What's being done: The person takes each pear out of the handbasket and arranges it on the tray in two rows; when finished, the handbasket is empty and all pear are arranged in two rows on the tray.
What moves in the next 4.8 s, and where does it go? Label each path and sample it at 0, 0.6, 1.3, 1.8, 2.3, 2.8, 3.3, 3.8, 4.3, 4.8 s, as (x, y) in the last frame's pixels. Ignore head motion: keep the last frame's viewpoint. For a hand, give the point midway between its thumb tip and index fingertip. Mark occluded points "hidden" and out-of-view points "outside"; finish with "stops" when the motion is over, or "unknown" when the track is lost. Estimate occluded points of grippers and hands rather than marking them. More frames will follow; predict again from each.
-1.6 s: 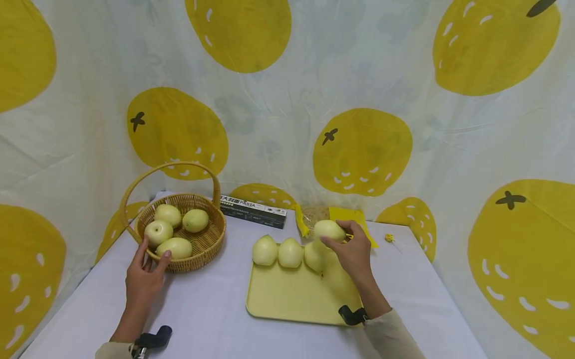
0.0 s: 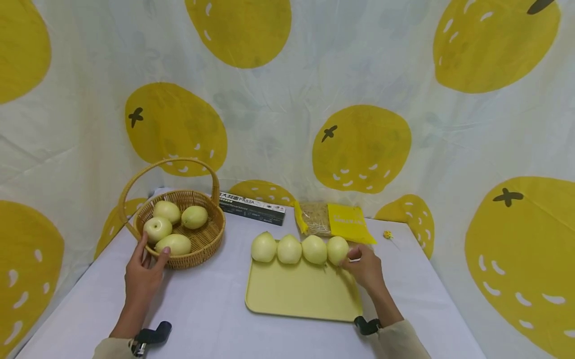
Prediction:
pale yellow pear: (173, 245) (173, 245) (173, 245) (173, 245) (173, 245) (173, 245) (173, 245) (176, 236) (186, 228) (205, 232)
right hand: (352, 263) (334, 246) (265, 224) (222, 220) (189, 226) (177, 236) (173, 245) (177, 234) (189, 226) (209, 229)

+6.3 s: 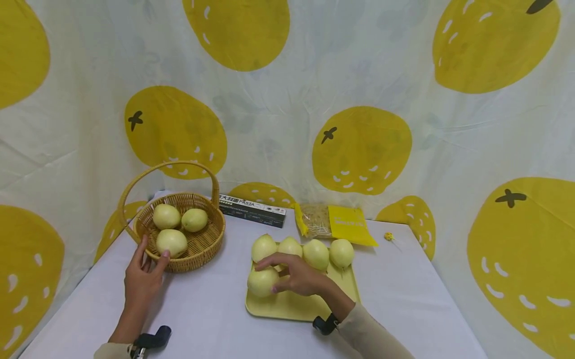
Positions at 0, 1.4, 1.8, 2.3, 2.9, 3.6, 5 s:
pale yellow pear: (172, 243) (172, 243) (172, 243) (172, 243) (172, 243) (174, 245) (179, 222)
right hand: (268, 282) (271, 268) (246, 251) (204, 235) (179, 230) (173, 236) (181, 217)

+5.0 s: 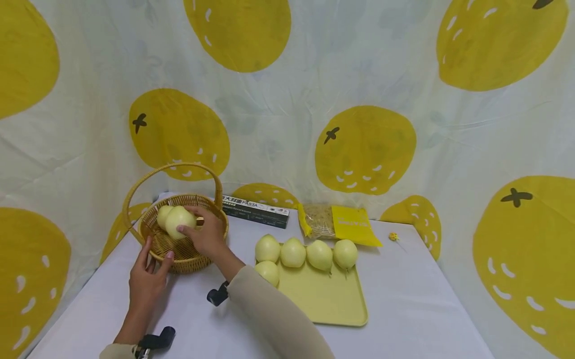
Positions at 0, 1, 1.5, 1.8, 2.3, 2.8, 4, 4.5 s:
pale yellow pear: (181, 222) (228, 228) (269, 248) (288, 263) (292, 280) stops
right hand: (184, 218) (235, 223) (278, 243) (297, 257) (302, 275) (306, 266) (219, 219) (204, 214)

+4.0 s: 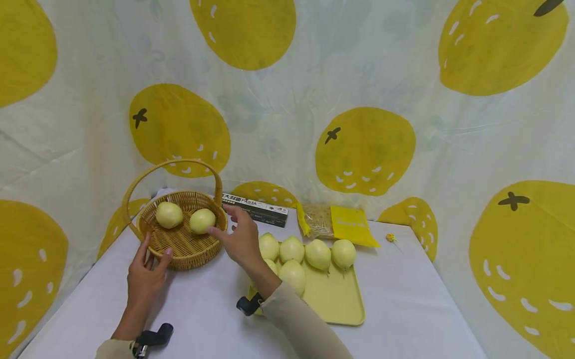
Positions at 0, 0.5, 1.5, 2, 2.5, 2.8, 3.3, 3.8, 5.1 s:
pale yellow pear: (202, 221) (202, 220) (192, 227) (190, 230) (190, 225) (193, 223) (214, 223) (252, 233) (320, 276)
right hand: (220, 217) (204, 212) (192, 225) (189, 232) (188, 225) (190, 222) (213, 222) (254, 232) (323, 277)

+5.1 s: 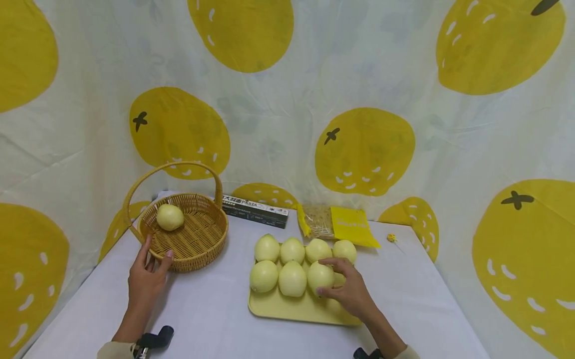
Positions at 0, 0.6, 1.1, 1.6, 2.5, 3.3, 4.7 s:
pale yellow pear: (170, 217) (170, 217) (170, 217) (170, 217) (170, 217) (168, 229) (191, 224)
right hand: (324, 278) (321, 262) (274, 237) (216, 229) (176, 216) (174, 220) (193, 220)

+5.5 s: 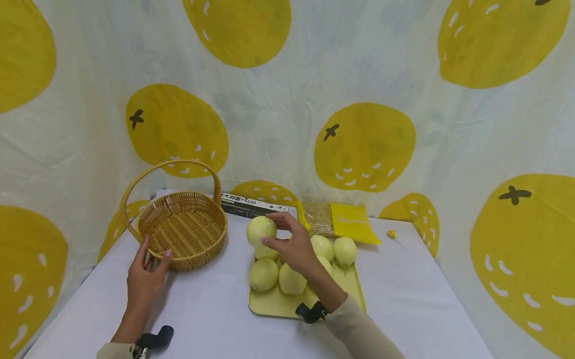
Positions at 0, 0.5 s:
pale yellow pear: (261, 232) (316, 243)
right hand: (269, 229) (325, 240)

